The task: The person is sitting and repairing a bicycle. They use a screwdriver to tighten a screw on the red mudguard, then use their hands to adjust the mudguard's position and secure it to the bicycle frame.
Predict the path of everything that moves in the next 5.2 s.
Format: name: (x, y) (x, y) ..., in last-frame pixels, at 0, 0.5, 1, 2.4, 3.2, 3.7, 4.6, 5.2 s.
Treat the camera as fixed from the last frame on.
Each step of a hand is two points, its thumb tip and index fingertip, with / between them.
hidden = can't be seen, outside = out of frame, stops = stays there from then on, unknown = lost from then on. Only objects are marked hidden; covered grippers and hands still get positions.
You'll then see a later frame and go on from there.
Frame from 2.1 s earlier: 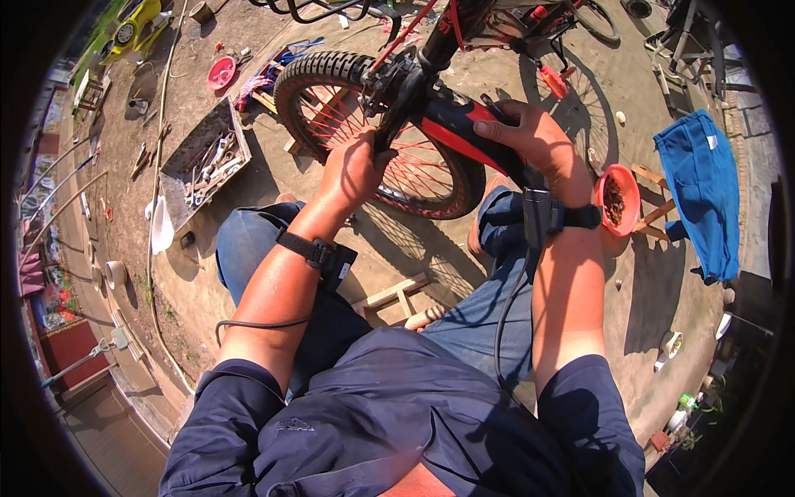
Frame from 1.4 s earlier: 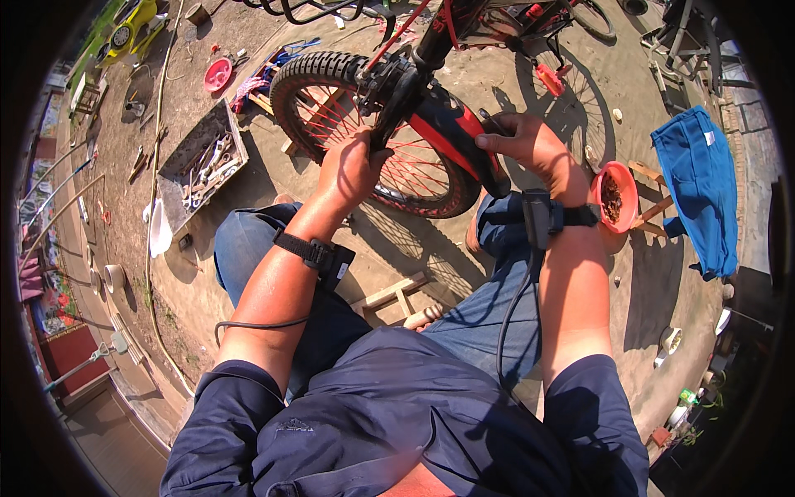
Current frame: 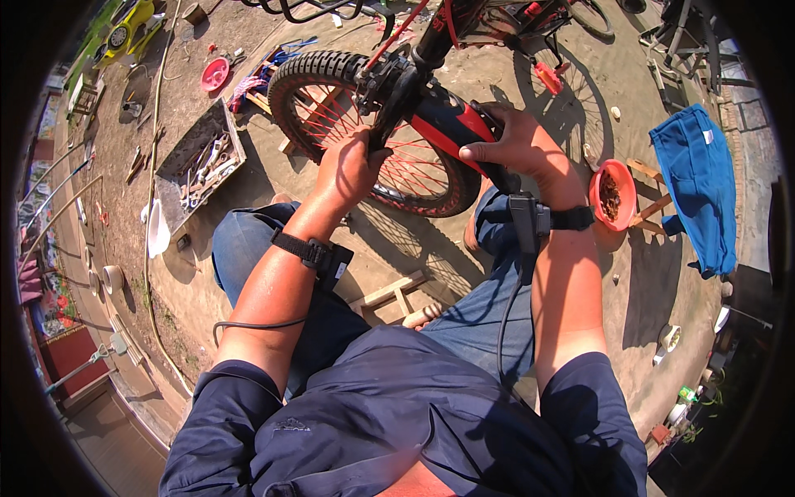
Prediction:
red and black mudguard: (457, 127) (456, 125) (457, 122) (455, 112) (455, 119) (451, 118) (452, 108) (458, 123)
small metal wrench: (486, 114) (483, 106) (484, 104) (479, 88) (463, 91) (457, 87) (473, 93) (484, 98)
right hand: (461, 153)/(473, 112) (456, 145)/(475, 111) (456, 140)/(478, 107) (454, 131)/(478, 98) (436, 132)/(465, 102) (431, 130)/(465, 103) (433, 124)/(467, 103) (457, 136)/(480, 101)

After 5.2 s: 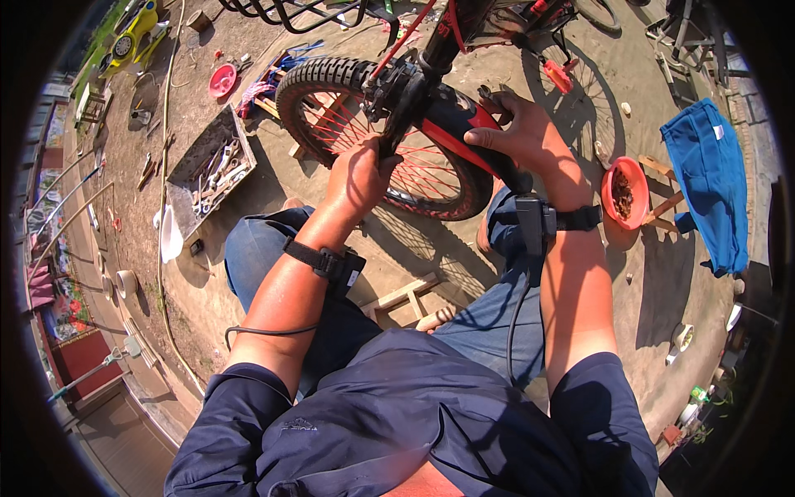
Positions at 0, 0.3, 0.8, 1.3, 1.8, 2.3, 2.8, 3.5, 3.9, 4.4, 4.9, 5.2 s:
small metal wrench: (491, 99) (485, 104) (488, 98) (483, 93) (480, 106) (505, 89) (552, 114) (508, 97) (486, 132) (483, 125) (483, 72) (485, 75)
right hand: (464, 140)/(486, 102) (466, 148)/(483, 114) (467, 139)/(489, 113) (462, 133)/(485, 106) (462, 145)/(479, 116) (502, 92)/(497, 99) (557, 87)/(558, 79) (519, 100)/(513, 94) (468, 127)/(468, 112) (461, 122)/(461, 104) (509, 54)/(495, 65) (513, 58)/(498, 67)

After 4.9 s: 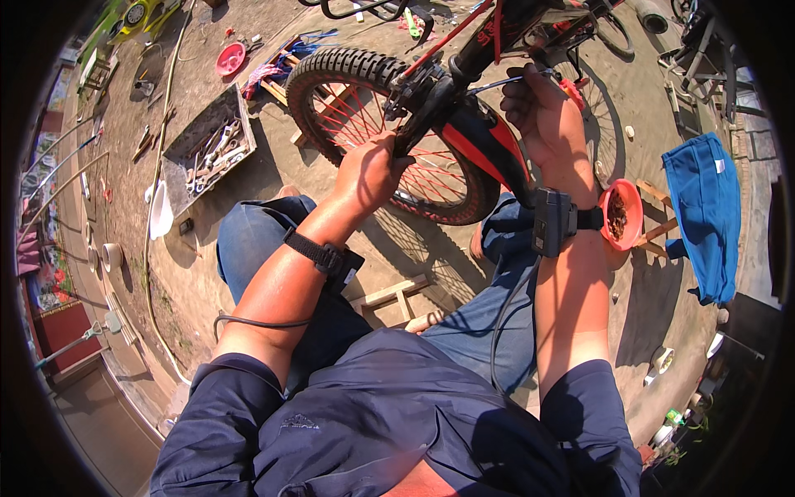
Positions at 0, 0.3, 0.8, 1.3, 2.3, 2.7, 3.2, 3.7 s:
small metal wrench: (503, 82) (504, 85) (504, 94) (494, 127) (501, 81) (510, 76) (503, 96) (494, 97)
right hand: (531, 68)/(515, 76) (534, 72)/(517, 79) (523, 95)/(514, 96) (476, 121)/(481, 106) (526, 63)/(514, 69) (542, 64)/(528, 71) (529, 92)/(518, 98) (502, 100)/(498, 90)

